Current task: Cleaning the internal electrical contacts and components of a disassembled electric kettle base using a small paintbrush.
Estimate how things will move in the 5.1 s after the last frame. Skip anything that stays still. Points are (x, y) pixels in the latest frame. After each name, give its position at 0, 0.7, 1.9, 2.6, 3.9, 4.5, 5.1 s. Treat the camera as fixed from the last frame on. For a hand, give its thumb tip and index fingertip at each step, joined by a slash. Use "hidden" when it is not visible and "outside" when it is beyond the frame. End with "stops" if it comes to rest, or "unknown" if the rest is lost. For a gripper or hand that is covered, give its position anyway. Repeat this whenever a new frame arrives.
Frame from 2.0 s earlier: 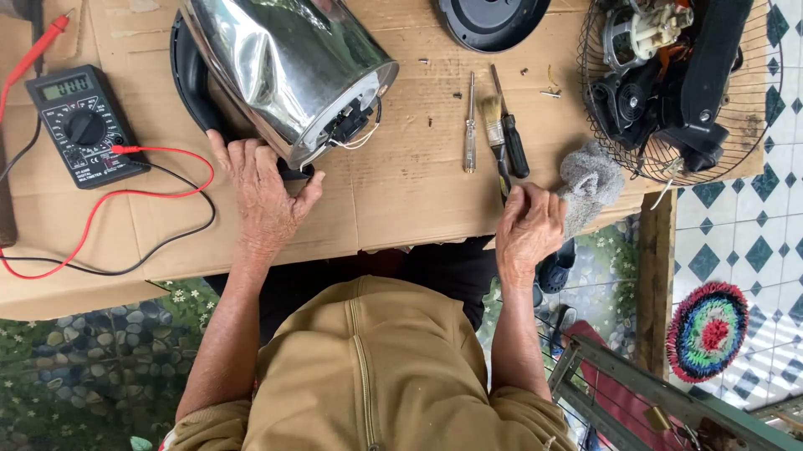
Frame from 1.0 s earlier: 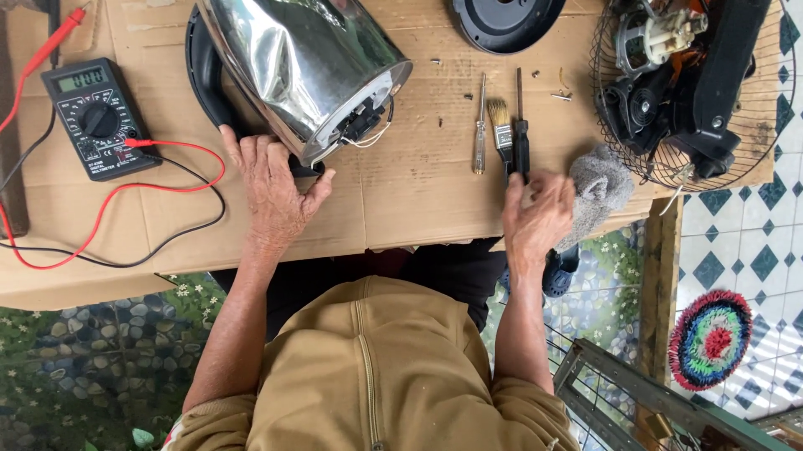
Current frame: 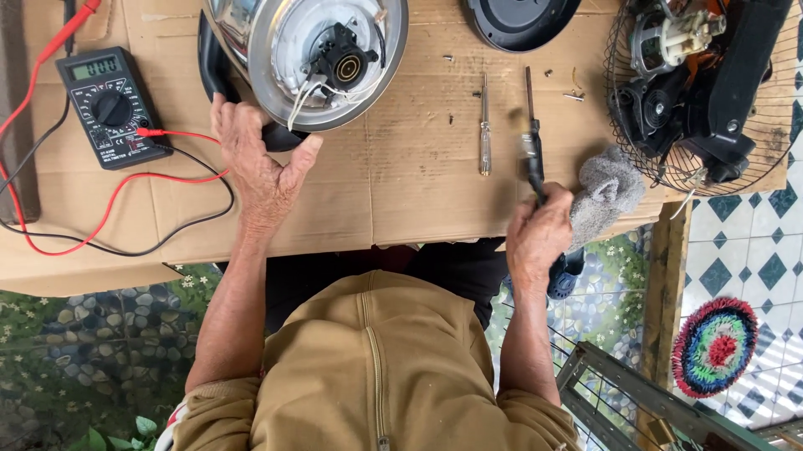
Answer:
small black-handled paintbrush: (531, 155) (415, 71) (367, 50) (405, 50) (420, 52) (416, 87) (412, 104)
right hand: (535, 198)/(542, 193) (455, 105)/(445, 83) (415, 41)/(399, 38) (464, 58)/(441, 43) (464, 80)/(446, 55) (454, 102)/(441, 79) (451, 126)/(434, 111)

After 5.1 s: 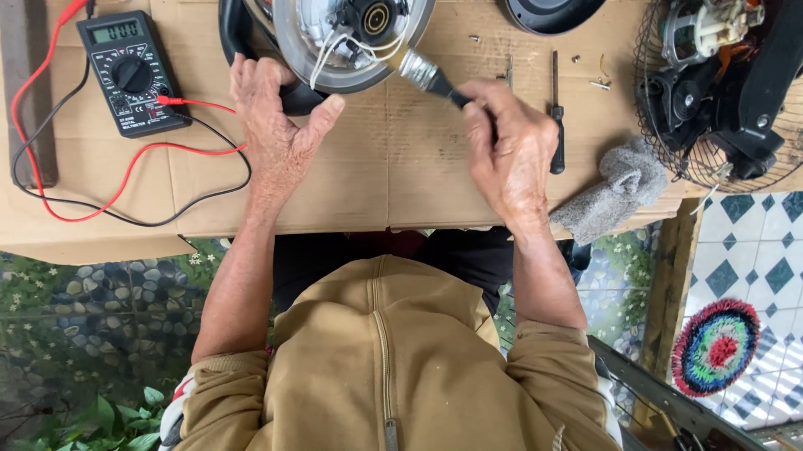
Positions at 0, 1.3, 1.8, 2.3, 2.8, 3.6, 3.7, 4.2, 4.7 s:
small black-handled paintbrush: (438, 84) (430, 104) (422, 97) (485, 51) (423, 97) (406, 103) (433, 87) (411, 63) (393, 81)
left hand: (343, 99)/(295, 88) (357, 106)/(305, 91) stops
right hand: (476, 109)/(461, 92) (458, 132)/(450, 119) (449, 124)/(443, 110) (501, 89)/(501, 74) (448, 129)/(451, 107) (432, 136)/(434, 110) (455, 122)/(459, 102) (440, 98)/(442, 76) (424, 112)/(422, 83)

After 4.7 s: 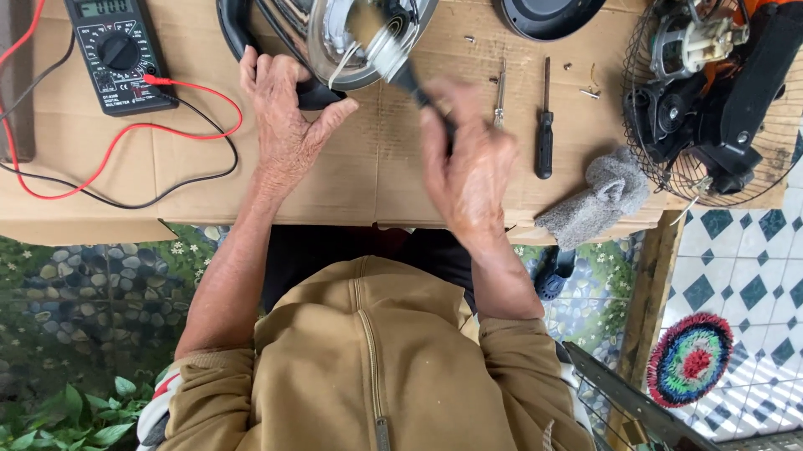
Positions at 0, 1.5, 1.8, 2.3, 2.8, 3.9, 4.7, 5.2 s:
small black-handled paintbrush: (404, 75) (501, 5) (498, 10) (469, 57) (400, 60) (550, 13) (434, 91) (493, 59)
left hand: (358, 100)/(310, 85) (354, 99)/(304, 81) (353, 99)/(303, 82) (353, 99)/(302, 81) (350, 94)/(304, 79) (353, 97)/(303, 81) (351, 87)/(301, 75) (353, 85)/(300, 72)
right hand: (432, 109)/(433, 80) (520, 26)/outside (519, 34)/(516, 7) (505, 79)/(496, 55) (446, 84)/(439, 65) outside (455, 123)/(458, 101) (510, 89)/(512, 68)

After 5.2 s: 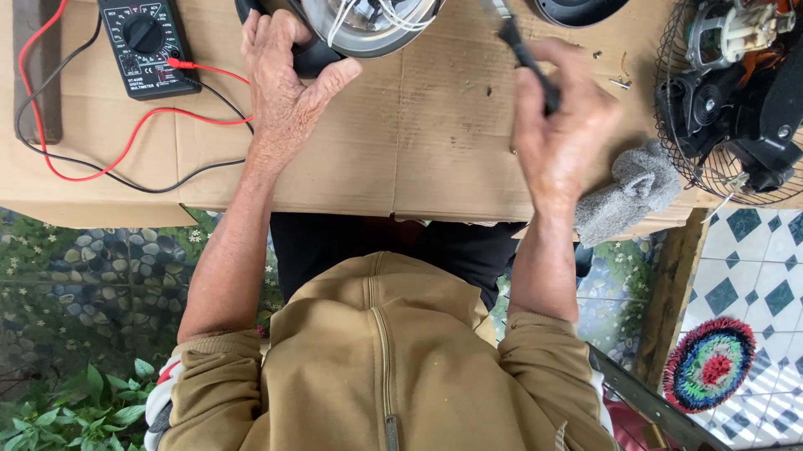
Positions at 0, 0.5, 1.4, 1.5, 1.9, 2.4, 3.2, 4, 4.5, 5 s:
small black-handled paintbrush: (512, 35) (440, 73) (392, 72) (406, 74) (409, 87) (445, 88) (550, 19) (386, 54) (460, 37) (526, 22)
left hand: (363, 66)/(308, 52) (368, 61)/(312, 50) (371, 61)/(311, 49) (370, 64)/(311, 52) (369, 63)/(311, 48) (365, 66)/(309, 51) (362, 73)/(309, 54) (361, 84)/(314, 59) (362, 87)/(316, 63) (367, 89)/(316, 70)
right hand: (531, 68)/(533, 45) (462, 98)/(462, 82) (413, 115)/(416, 89) (423, 113)/(429, 89) (430, 121)/(435, 105) (465, 119)/(464, 102) (542, 35)/(557, 9) (427, 61)/(416, 61) (565, 5)/outside (526, 36)/(538, 12)

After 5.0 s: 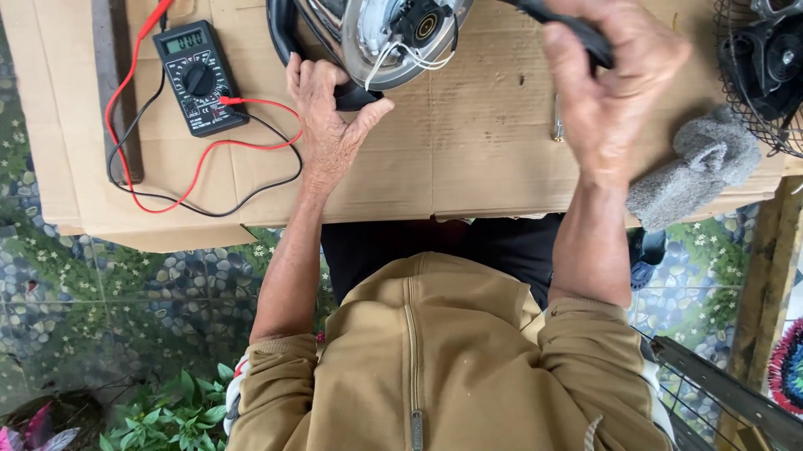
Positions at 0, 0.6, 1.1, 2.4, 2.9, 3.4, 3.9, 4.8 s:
small black-handled paintbrush: (540, 10) (487, 70) (487, 61) (432, 28) (510, 67) (409, 66) (435, 82) (456, 88)
right hand: (542, 25)/outside (515, 92)/(516, 74) (505, 94)/(511, 77) (465, 52)/(461, 31) (554, 82)/(547, 66) (446, 93)/(445, 67) (475, 106)/(463, 84) (481, 113)/(485, 101)

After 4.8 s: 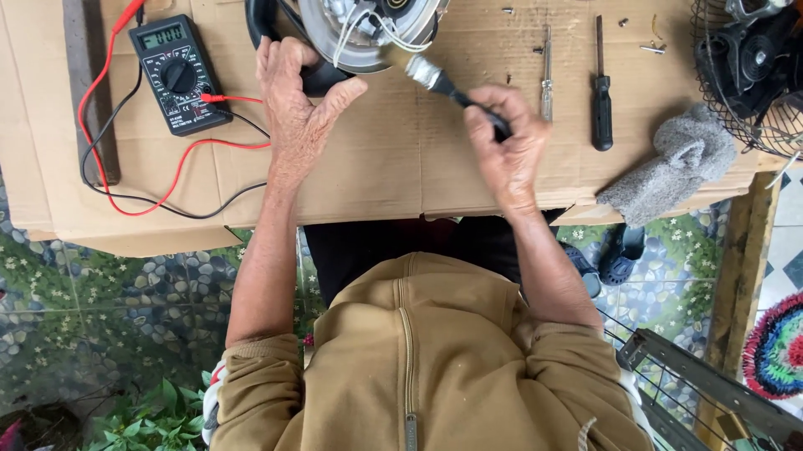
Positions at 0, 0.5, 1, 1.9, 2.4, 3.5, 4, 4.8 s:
stainless steel electric kettle: (354, 30) (356, 32) (357, 35) (362, 43) (363, 47) outside stops
small black-handled paintbrush: (442, 84) (529, 13) (434, 68) (511, 45) (508, 71) (512, 69) (514, 72) (512, 77)
left hand: (372, 85)/(319, 76) (376, 98)/(325, 82) (378, 102)/(328, 85) (390, 116)/(338, 95) (385, 122)/(344, 90) (371, 68)/(365, 45) unknown
right hand: (467, 110)/(471, 97) (534, 32)/(542, 13) (476, 90)/(475, 70) (543, 74)/(539, 53) (539, 102)/(537, 85) (537, 107)/(540, 89) (539, 104)/(540, 89) (535, 112)/(537, 97)

